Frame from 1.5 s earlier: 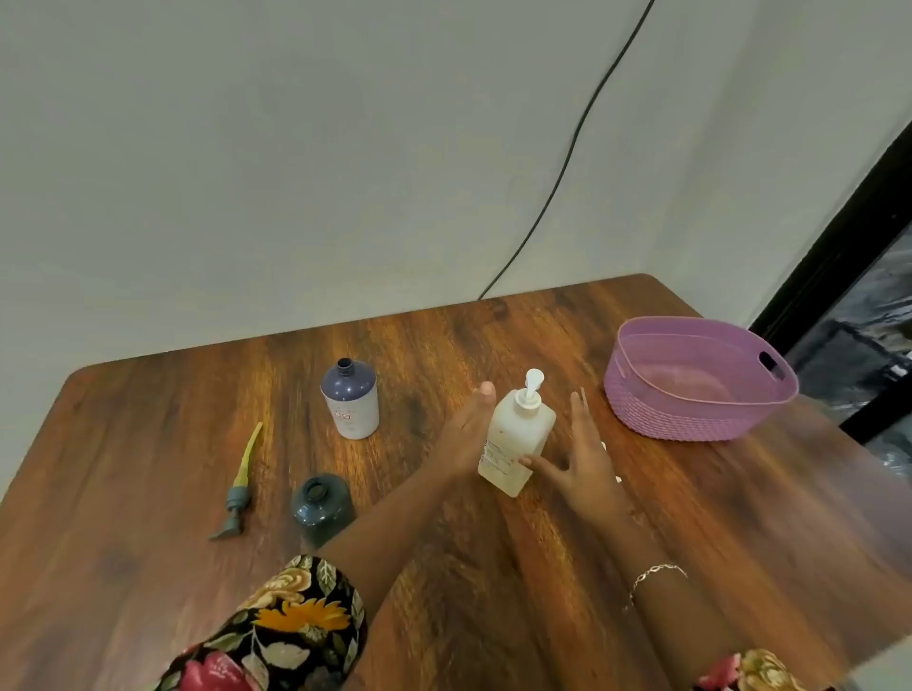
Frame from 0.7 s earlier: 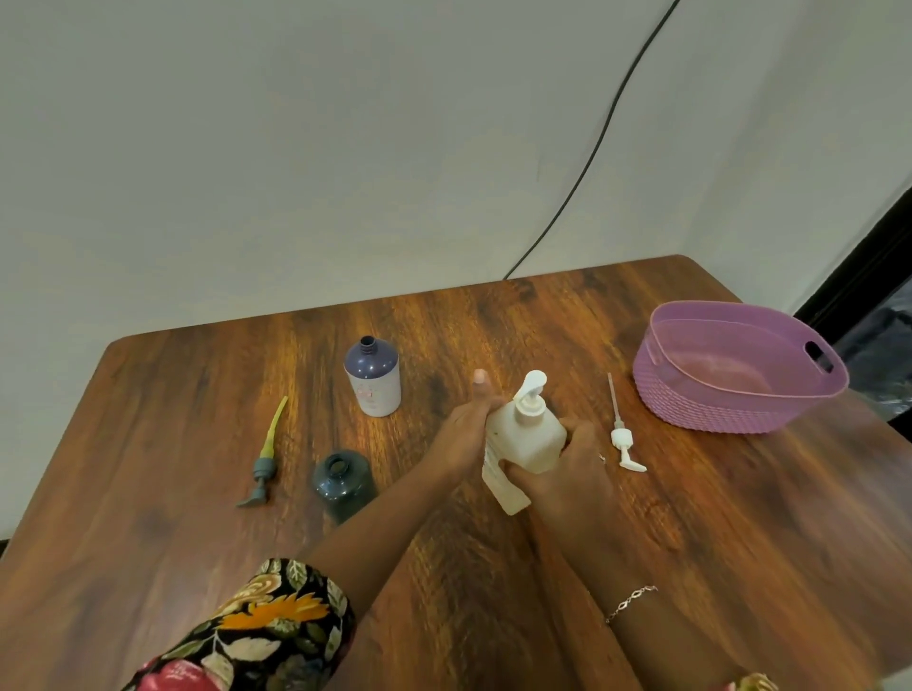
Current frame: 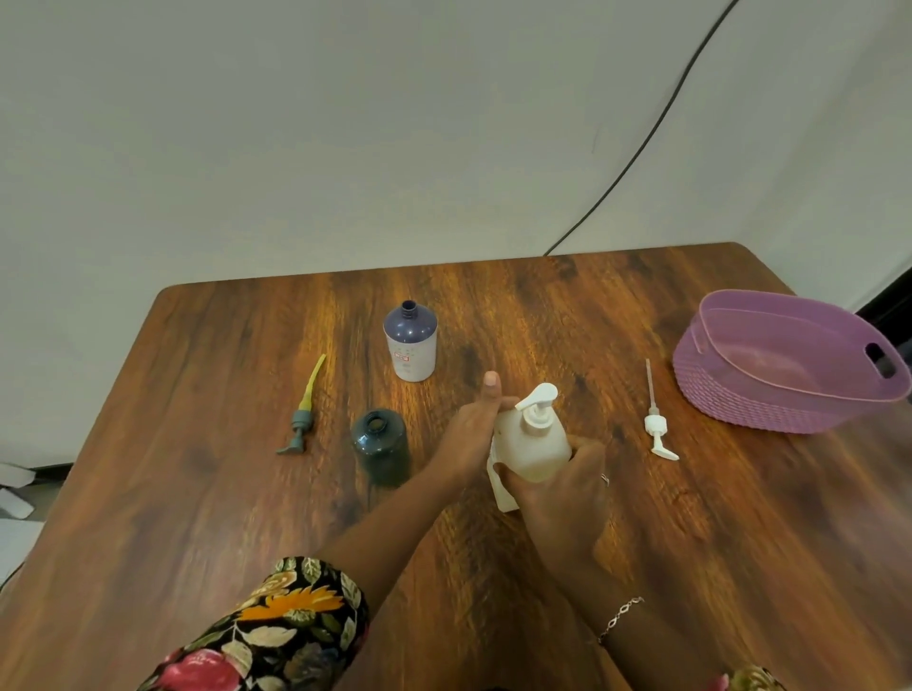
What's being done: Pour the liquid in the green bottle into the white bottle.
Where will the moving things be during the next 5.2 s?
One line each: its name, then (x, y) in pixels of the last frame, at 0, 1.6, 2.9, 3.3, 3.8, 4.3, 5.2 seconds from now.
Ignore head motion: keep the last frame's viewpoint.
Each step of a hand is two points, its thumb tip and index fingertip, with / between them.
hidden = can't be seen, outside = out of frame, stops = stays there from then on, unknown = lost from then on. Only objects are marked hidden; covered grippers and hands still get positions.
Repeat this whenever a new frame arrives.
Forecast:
white pump bottle: (529, 450) hidden (538, 482) (551, 486) (547, 485) (547, 496) (540, 479)
dark green bottle: (382, 446) hidden (465, 493) (474, 490) (465, 470) (468, 488) (477, 470)

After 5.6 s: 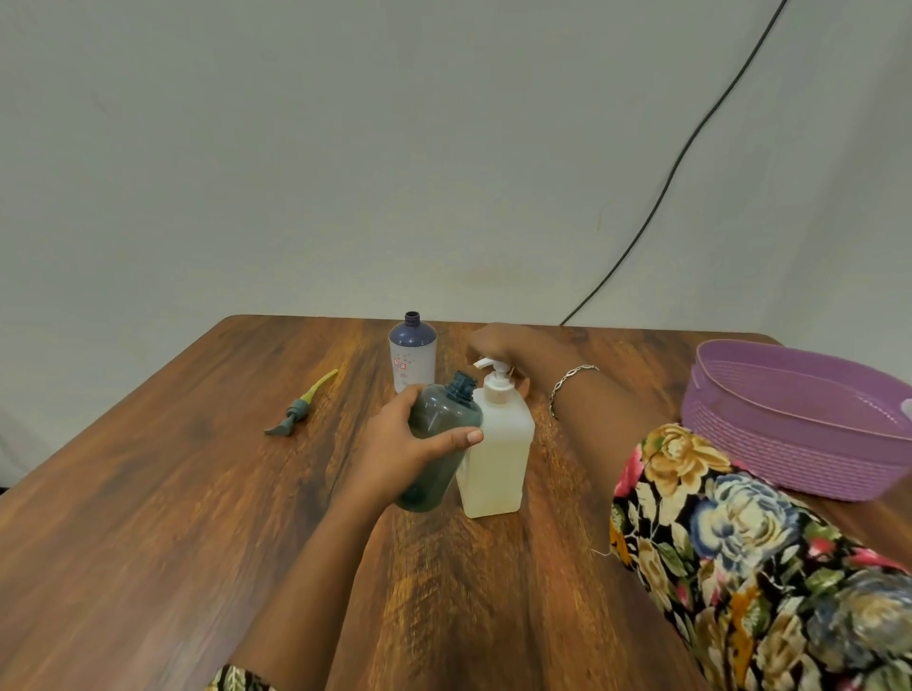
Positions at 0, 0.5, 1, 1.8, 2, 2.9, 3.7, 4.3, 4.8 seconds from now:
dark green bottle: (437, 443) (442, 434) (444, 434) (440, 429) (440, 437) (440, 437) (441, 427) stops
left hand: (479, 431)/(447, 385) (492, 413)/(449, 375) (486, 411)/(454, 375) (492, 406)/(459, 375) (488, 417)/(457, 379) (481, 414)/(461, 380) (489, 405)/(464, 370) (490, 403)/(468, 369) (488, 410)/(466, 375)
right hand: (483, 359)/(491, 371) (459, 356)/(469, 367) (446, 355)/(468, 365) (445, 340)/(468, 359) (457, 363)/(470, 373) (454, 348)/(480, 368) (445, 325)/(469, 352) (440, 348)/(457, 368) (441, 349)/(457, 365)

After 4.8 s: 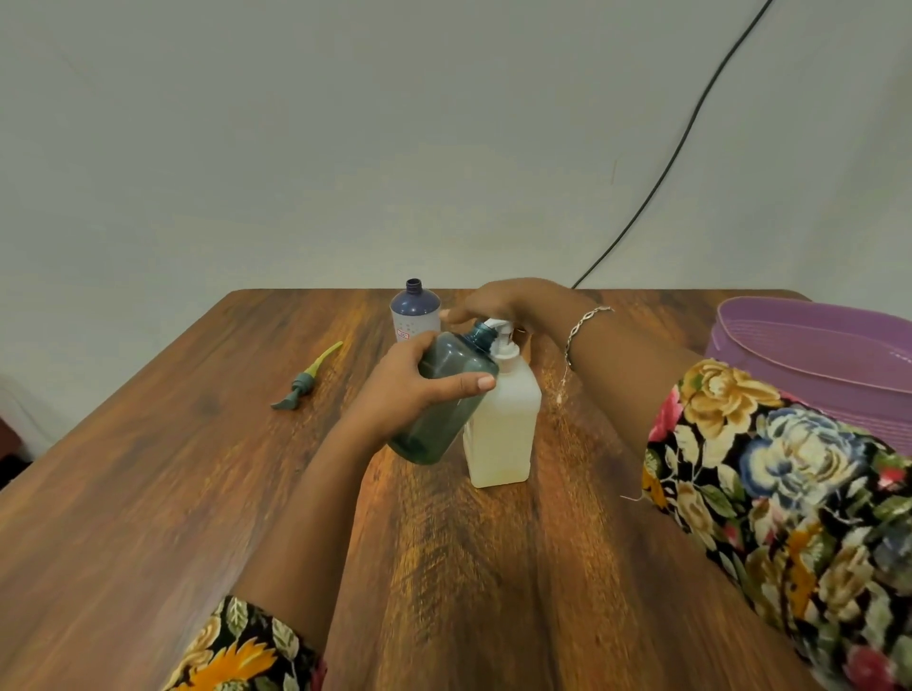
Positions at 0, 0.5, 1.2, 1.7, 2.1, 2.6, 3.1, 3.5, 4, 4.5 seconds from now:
right hand: (443, 317)/(460, 333) (449, 323)/(464, 341) (443, 311)/(464, 331) (462, 327)/(467, 342) (442, 299)/(460, 327) (450, 271)/(470, 314) (454, 315)/(471, 335) (464, 319)/(477, 333) (449, 318)/(469, 334) (447, 312)/(467, 328)

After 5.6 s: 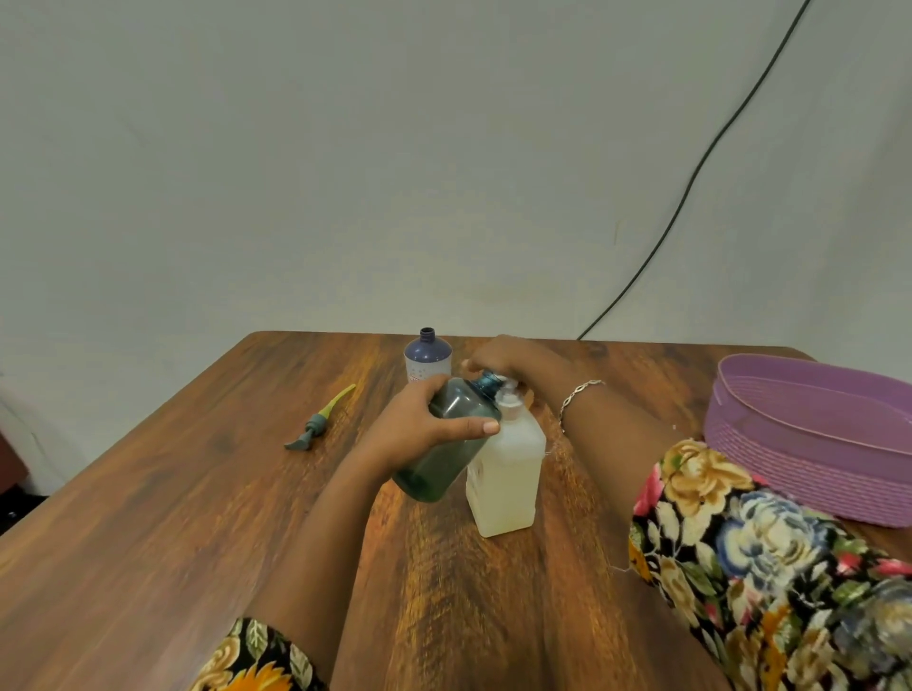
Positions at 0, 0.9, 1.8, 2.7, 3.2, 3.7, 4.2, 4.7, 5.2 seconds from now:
left hand: (501, 424)/(476, 397) (497, 411)/(467, 376) (497, 424)/(476, 387) (497, 409)/(473, 376) (495, 420)/(475, 380) (496, 422)/(477, 388) (506, 427)/(475, 388) (498, 420)/(480, 390) (496, 417)/(472, 385)
right hand: (467, 370)/(484, 385) (466, 353)/(481, 373) (475, 355)/(492, 373) (455, 369)/(465, 383) (461, 371)/(467, 385) (466, 375)/(485, 387) (475, 380)/(492, 391) (472, 366)/(483, 383) (467, 363)/(475, 378)

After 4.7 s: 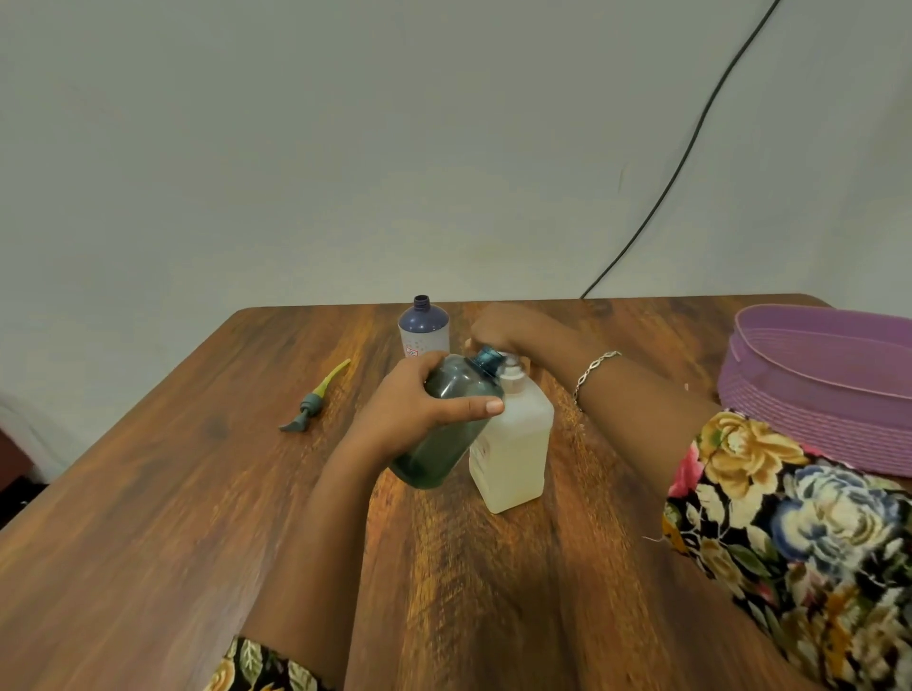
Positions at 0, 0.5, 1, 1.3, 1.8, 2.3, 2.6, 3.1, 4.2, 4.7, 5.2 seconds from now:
left hand: (502, 399)/(480, 364) (500, 396)/(471, 359) (494, 396)/(470, 358) (502, 402)/(478, 367) (509, 398)/(474, 359) (491, 396)/(462, 357) (494, 399)/(472, 365) (501, 400)/(473, 374) (506, 398)/(477, 360) (498, 392)/(477, 352) (496, 385)/(469, 355)

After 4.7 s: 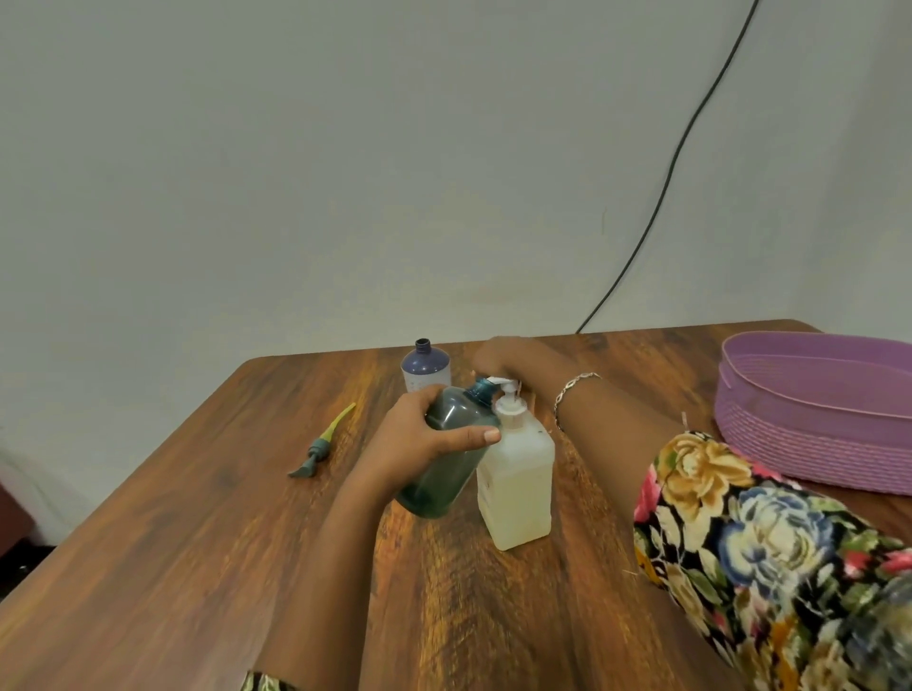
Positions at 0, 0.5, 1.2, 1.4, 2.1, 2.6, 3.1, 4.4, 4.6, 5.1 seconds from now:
left hand: (497, 429)/(476, 393) (494, 422)/(468, 395) (499, 426)/(472, 392) (502, 436)/(476, 408) (511, 432)/(479, 407) (501, 433)/(477, 402) (510, 436)/(477, 408) (501, 442)/(471, 412) (514, 433)/(475, 407) (516, 442)/(476, 417)
right hand: (476, 381)/(485, 393) (470, 367)/(489, 391) (450, 368)/(470, 384) (452, 374)/(479, 399) (453, 359)/(471, 387) (472, 383)/(483, 389) (471, 378)/(483, 386) (467, 372)/(474, 380) (460, 360)/(468, 368) (467, 369)/(470, 375)

